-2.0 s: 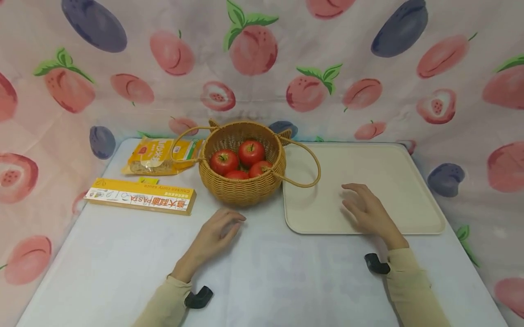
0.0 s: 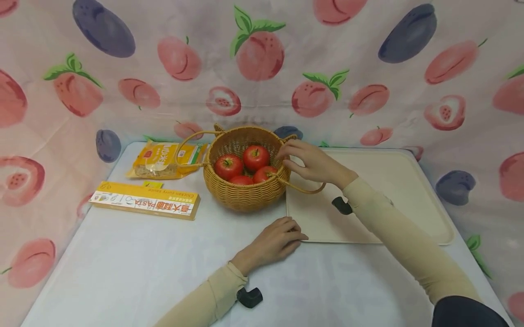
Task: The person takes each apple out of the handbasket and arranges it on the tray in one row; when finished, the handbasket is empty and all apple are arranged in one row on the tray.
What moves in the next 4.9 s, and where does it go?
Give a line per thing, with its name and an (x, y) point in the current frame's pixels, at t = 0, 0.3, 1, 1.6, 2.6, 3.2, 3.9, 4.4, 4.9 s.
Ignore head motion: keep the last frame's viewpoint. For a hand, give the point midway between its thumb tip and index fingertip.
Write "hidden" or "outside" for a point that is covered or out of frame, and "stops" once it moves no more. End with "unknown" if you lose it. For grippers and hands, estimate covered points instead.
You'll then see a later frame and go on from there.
red apple: (265, 175) (265, 175) (265, 175) (261, 178) (255, 174) (256, 167) (264, 159) (273, 156) (281, 155)
right hand: (282, 163) (272, 163) (258, 171) (259, 180) (251, 177) (248, 166) (257, 157) (267, 152) (277, 149)

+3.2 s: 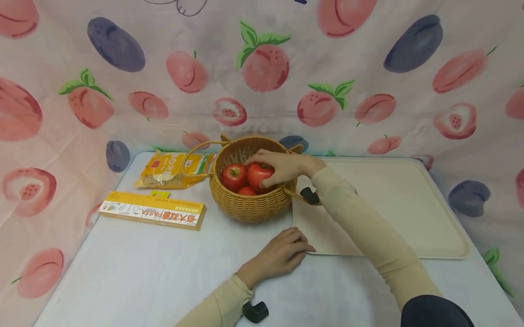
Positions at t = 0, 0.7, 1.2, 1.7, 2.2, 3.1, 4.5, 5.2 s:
red apple: (261, 176) (270, 169) (279, 165) (287, 164) (296, 165) (311, 165) (335, 159) (340, 161)
right hand: (254, 175) (262, 166) (273, 161) (283, 158) (296, 159) (310, 160) (332, 154) (337, 155)

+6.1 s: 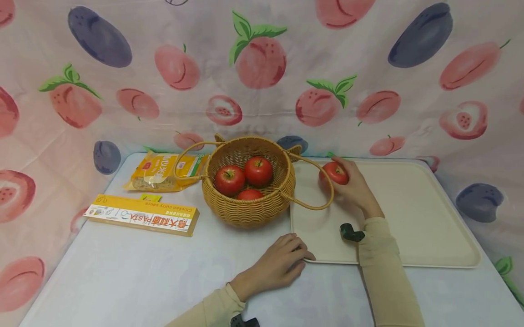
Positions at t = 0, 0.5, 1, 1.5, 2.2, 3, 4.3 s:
right hand: (330, 169) (328, 170) (335, 164) (328, 158) (291, 164) (270, 169) (256, 173)

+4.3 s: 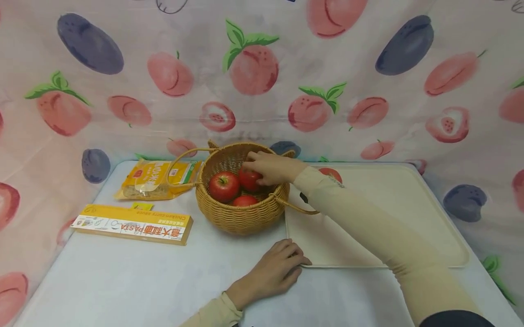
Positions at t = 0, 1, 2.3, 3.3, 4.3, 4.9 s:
red apple: (251, 178) (249, 181) (247, 175) (256, 168) (276, 170) (298, 176)
right hand: (251, 178) (245, 184) (241, 180) (248, 169) (268, 168) (294, 171)

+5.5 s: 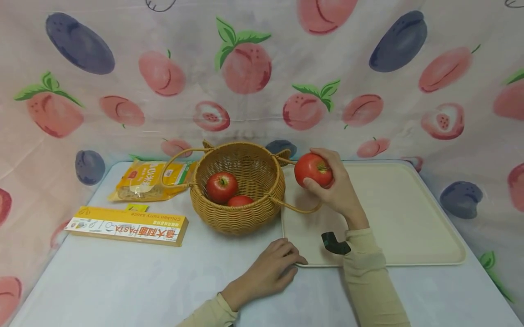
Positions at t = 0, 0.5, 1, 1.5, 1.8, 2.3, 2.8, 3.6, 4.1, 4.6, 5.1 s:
red apple: (313, 171) (331, 169) (342, 167) (351, 170) (353, 172) (355, 175) (354, 179) (351, 181) stops
right hand: (308, 166) (326, 161) (338, 160) (348, 161) (351, 163) (353, 165) (353, 168) (352, 169) (359, 163) (342, 159) (305, 164)

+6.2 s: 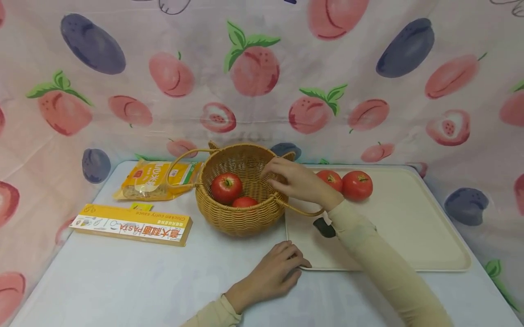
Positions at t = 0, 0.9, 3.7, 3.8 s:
red apple: (244, 203) (244, 203) hidden (241, 192)
right hand: (266, 181) (255, 196) unknown

